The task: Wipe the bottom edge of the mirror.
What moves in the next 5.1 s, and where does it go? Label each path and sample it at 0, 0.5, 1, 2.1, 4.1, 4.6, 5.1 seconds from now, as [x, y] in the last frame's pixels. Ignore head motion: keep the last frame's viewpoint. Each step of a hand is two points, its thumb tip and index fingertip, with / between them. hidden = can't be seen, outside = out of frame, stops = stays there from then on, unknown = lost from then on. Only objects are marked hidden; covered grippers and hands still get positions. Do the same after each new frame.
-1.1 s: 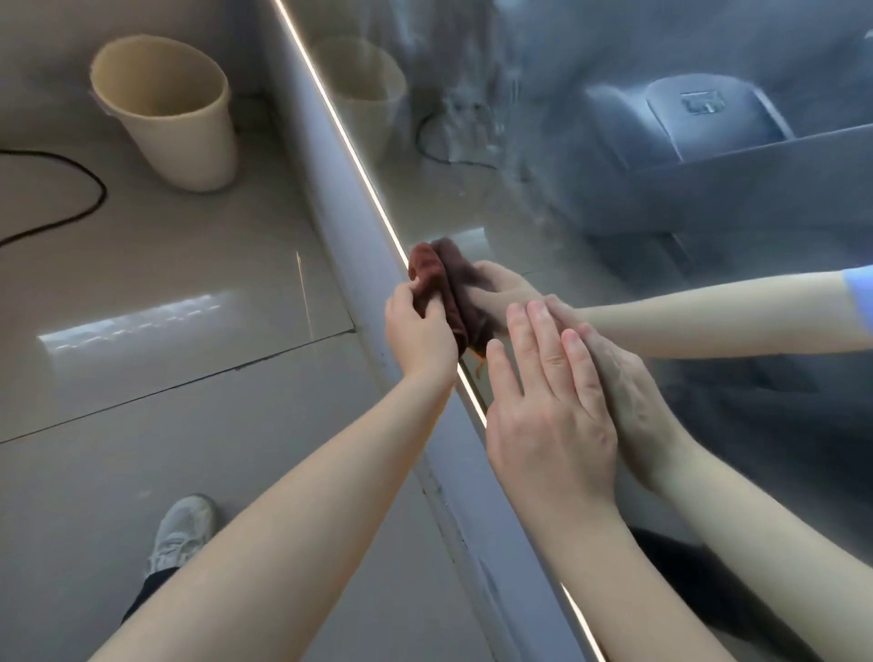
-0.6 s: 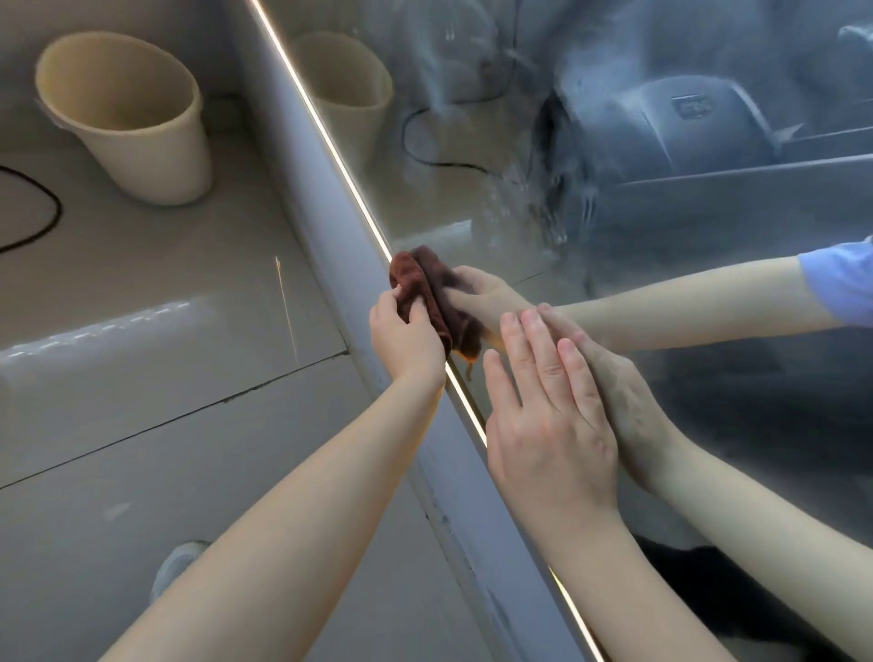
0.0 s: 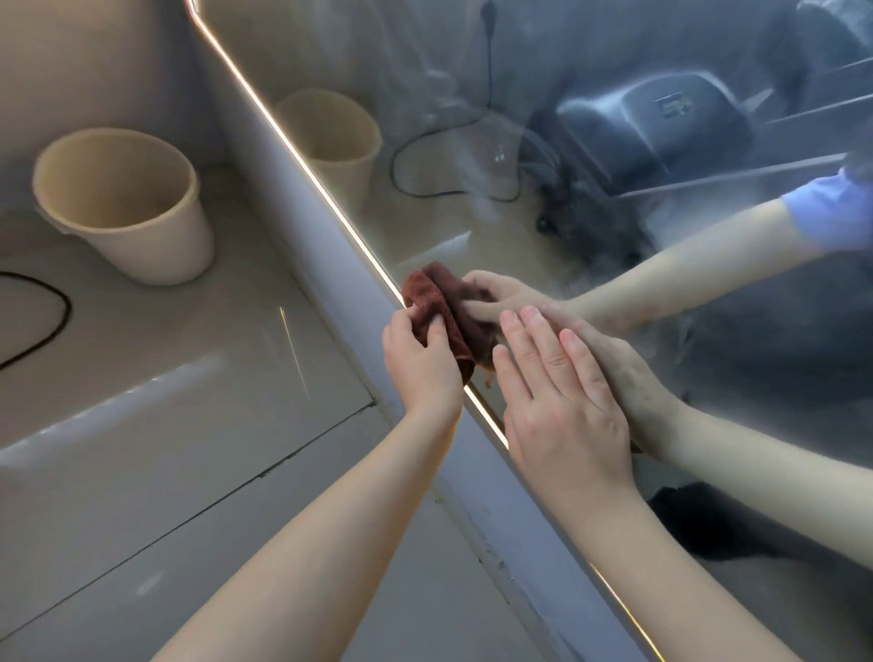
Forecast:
dark reddish-brown cloth: [434, 317] [412, 283] [373, 245] [313, 165] [215, 36] outside [198, 24]
left hand: [431, 316]/[439, 311] [408, 282]/[411, 279] [364, 243]/[372, 242] [306, 162]/[314, 162] [206, 29]/[210, 34] outside [195, 14]/[197, 17]
right hand: [525, 369]/[513, 325] [509, 342]/[501, 297] [444, 253]/[441, 223] [369, 151]/[368, 127] unknown

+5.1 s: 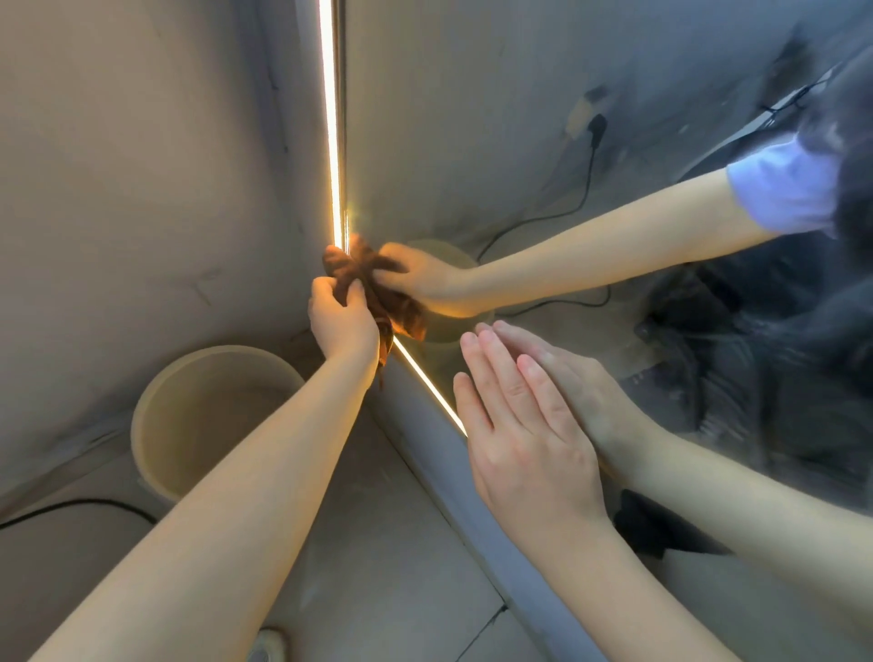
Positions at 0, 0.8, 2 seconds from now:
dark reddish-brown cloth: [352, 291] [363, 224] hidden
left hand: [349, 281]/[350, 282] [358, 207]/[353, 202] unknown

